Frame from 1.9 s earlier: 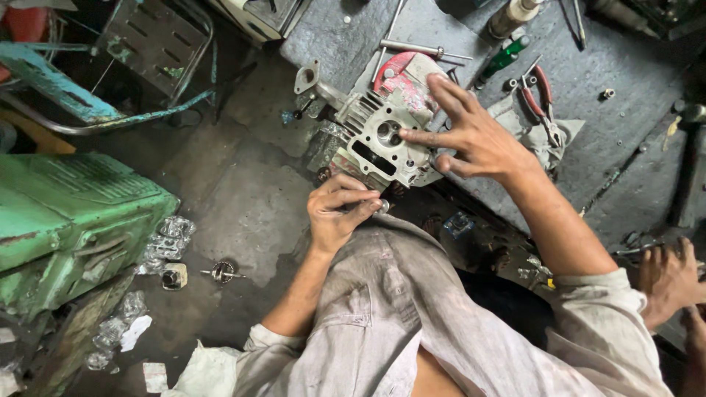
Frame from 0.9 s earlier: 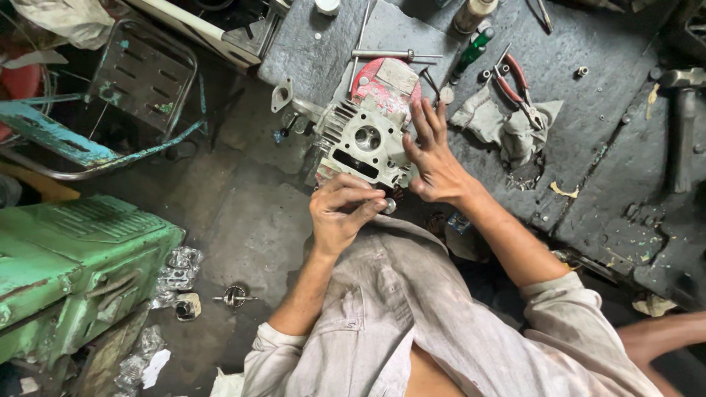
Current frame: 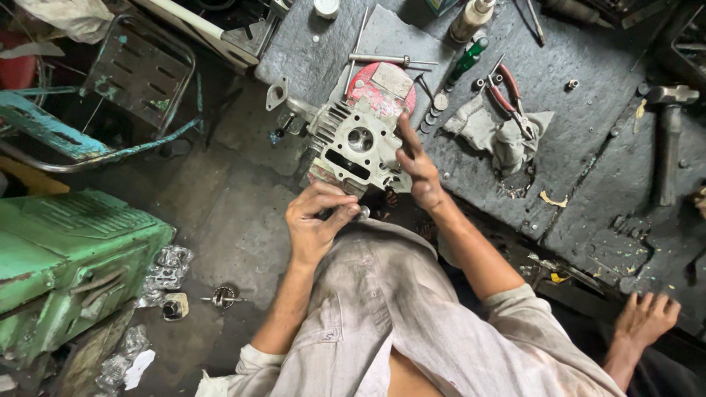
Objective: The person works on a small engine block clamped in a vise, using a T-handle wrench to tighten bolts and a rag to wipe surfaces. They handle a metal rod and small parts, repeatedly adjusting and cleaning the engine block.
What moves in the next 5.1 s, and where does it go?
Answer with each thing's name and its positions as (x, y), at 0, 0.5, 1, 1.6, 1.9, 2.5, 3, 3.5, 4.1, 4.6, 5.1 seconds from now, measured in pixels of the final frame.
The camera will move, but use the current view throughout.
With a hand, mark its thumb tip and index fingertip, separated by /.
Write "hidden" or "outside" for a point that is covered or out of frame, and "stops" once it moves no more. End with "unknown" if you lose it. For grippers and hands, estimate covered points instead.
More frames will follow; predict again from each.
small metal engine valve: (362, 212) (370, 210) (364, 210) (366, 212) (367, 211) (371, 215) (379, 209) (357, 194) (387, 199) (420, 204) (422, 195)
left hand: (358, 208)/(351, 198) (363, 203)/(357, 195) (360, 205)/(353, 195) (362, 213)/(354, 202) (363, 210)/(355, 200) (367, 212)/(360, 198) (374, 212)/(368, 200) (334, 195)/(342, 199) (330, 177)/(329, 174) (410, 225)/(405, 223) (413, 223)/(398, 221)
right hand: (425, 185)/(398, 154) (448, 157)/(405, 132) (524, 149)/(441, 164) (420, 188)/(406, 164) (449, 182)/(441, 143) (428, 185)/(409, 163) (424, 192)/(414, 170) (426, 202)/(416, 176) (503, 176)/(451, 148) (486, 209)/(439, 198) (430, 238)/(427, 194)

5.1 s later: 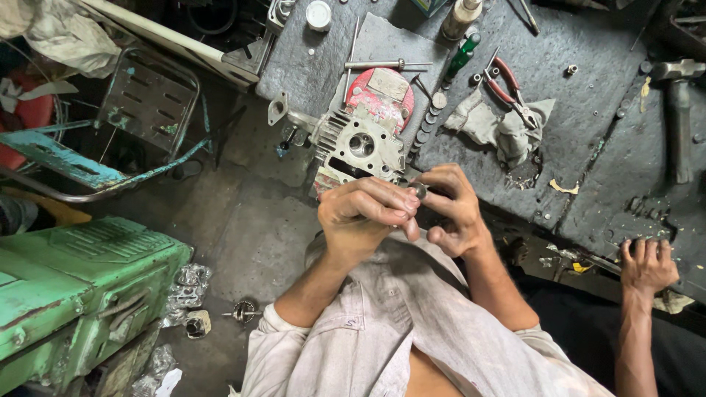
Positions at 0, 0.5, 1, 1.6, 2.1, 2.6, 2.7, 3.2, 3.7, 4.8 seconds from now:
small metal engine valve: (417, 191) (424, 201) (446, 217) (434, 209) (453, 214) (446, 206) (446, 205) (449, 211) (452, 211) (457, 205)
left hand: (411, 219)/(396, 218) (420, 230)/(402, 231) (438, 238)/(422, 240) (430, 235)/(415, 238) (441, 227)/(429, 227) (437, 212)/(422, 215) (436, 213)/(419, 215) (436, 216)/(422, 221) (441, 218)/(425, 222) (442, 223)/(425, 221)
right hand: (433, 232)/(424, 190) (454, 239)/(432, 184) (454, 246)/(458, 157) (436, 237)/(432, 211) (457, 232)/(459, 198) (459, 229)/(465, 197) (461, 230)/(468, 197) (440, 239)/(456, 194) (454, 254)/(468, 187) (468, 221)/(458, 195)

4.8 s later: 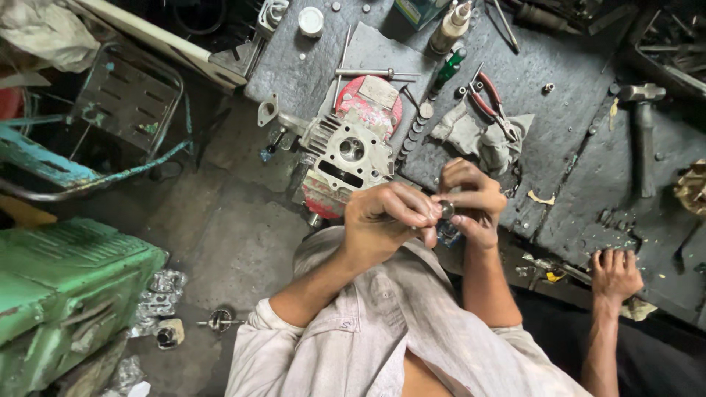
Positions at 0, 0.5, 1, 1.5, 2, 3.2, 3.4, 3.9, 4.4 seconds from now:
small metal engine valve: (445, 210) (426, 203) (425, 206) (416, 199) (417, 200) (411, 198) (410, 194) (419, 193) (423, 194)
left hand: (430, 226)/(414, 224) (406, 211)/(394, 219) (410, 216)/(399, 217) (415, 211)/(382, 206) (415, 211)/(382, 205) (409, 205)/(379, 199) (412, 204)/(379, 198) (411, 199)/(393, 198) (409, 194)/(401, 197)
right hand: (455, 226)/(446, 199) (423, 225)/(416, 206) (436, 217)/(427, 191) (441, 217)/(431, 193) (429, 221)/(425, 192) (435, 215)/(427, 188) (432, 215)/(426, 186) stops

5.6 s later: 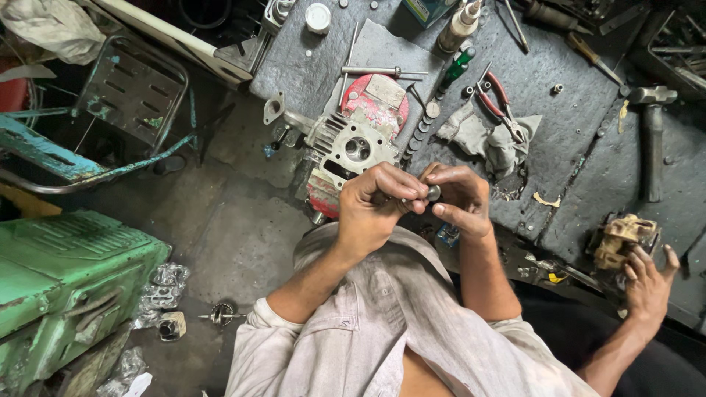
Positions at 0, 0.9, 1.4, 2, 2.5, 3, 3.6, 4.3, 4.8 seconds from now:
small metal engine valve: (430, 194) (429, 192) (361, 176) (389, 217) (420, 136) (361, 137) (362, 157) stops
finned aluminium cylinder head: (352, 156) (352, 156) (352, 156) (352, 156) (352, 156) (352, 156) (353, 169) (349, 159) (332, 157)
left hand: (418, 196)/(407, 198) (412, 197)/(403, 208) (358, 184)/(339, 189) (392, 249)/(396, 261) (334, 190)/(330, 195) (327, 146)/(306, 136) (327, 150)/(323, 128) (330, 151)/(334, 134) (328, 155)/(337, 137)
right hand: (436, 212)/(434, 182) (449, 163)/(454, 135) (491, 151)/(499, 149) (407, 233)/(425, 223) (410, 145)/(422, 121) (371, 143)/(365, 134) (394, 176)/(381, 163) (371, 180)/(363, 164) (376, 184)/(367, 167)

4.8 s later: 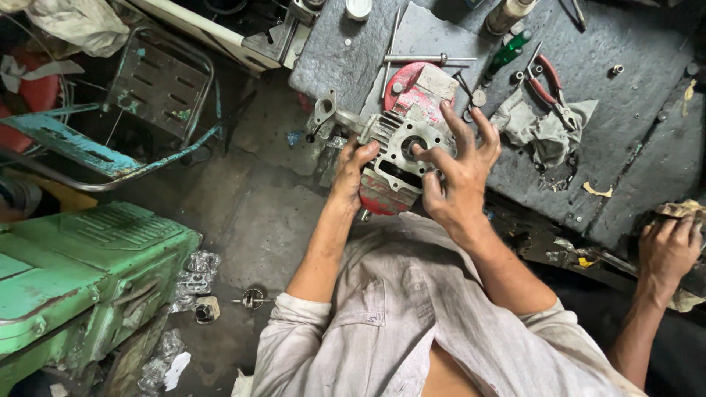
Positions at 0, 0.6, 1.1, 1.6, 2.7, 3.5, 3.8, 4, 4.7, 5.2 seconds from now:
small metal engine valve: (415, 148) (412, 152) (414, 147) hidden (480, 121) (462, 155) (451, 175) (455, 184) (449, 184) (428, 64)
finned aluminium cylinder head: (405, 154) (405, 157) (409, 155) (408, 155) (395, 159) (415, 148) (423, 151) (422, 152) (400, 167) (370, 162)
left hand: (374, 146)/(381, 127) (373, 146)/(380, 129) (376, 142)/(383, 128) (377, 140)/(368, 109) (367, 159)/(358, 135) (346, 169)/(323, 132) (341, 168)/(330, 137) (336, 164)/(332, 137) (326, 148)/(340, 136) (334, 149)/(335, 126)
right hand: (428, 177)/(419, 160) (422, 173)/(412, 161) (421, 168)/(416, 159) (416, 166)/(412, 146) (475, 118)/(478, 114) (457, 157)/(473, 162) (445, 181)/(454, 177) (446, 190)/(454, 184) (444, 184)/(449, 183) (431, 65)/(433, 61)

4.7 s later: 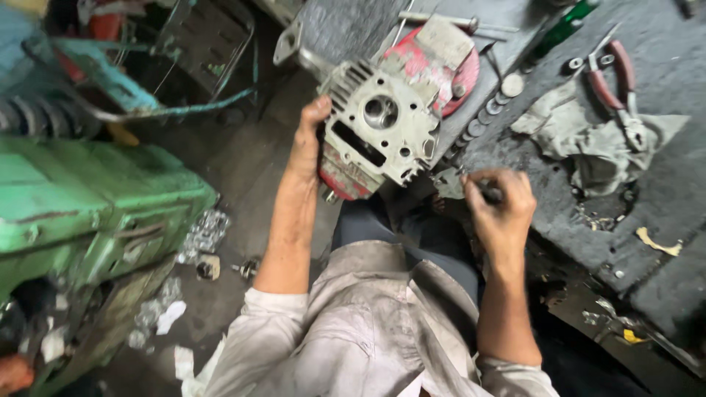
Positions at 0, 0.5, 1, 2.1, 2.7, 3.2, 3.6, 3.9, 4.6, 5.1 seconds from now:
small metal engine valve: (472, 181) (479, 14) outside stops
finned aluminium cylinder head: (375, 122) (341, 114) (350, 102) (380, 101) stops
steel T-handle wrench: (439, 20) (439, 20) (439, 20) (443, 1) (451, 10) (256, 37) (174, 81) (339, 84) (446, 175) (436, 143)
left hand: (320, 104)/(346, 95) (335, 110)/(346, 85) (349, 105)/(353, 79) (427, 11)/outside (411, 19)/(426, 1) (291, 71)/(289, 48) (230, 125)/(231, 113) (348, 186)/(340, 116) (301, 53)/(267, 11) (336, 96)/(296, 56)
right hand: (468, 182)/(475, 181) (485, 18)/(489, 13) (539, 50)/(552, 51) (595, 145)/(597, 132) (576, 117)/(571, 107) (563, 127)/(559, 117) (377, 184)/(372, 144) (367, 154)/(376, 102) (446, 191)/(444, 151) (442, 170)/(427, 130)

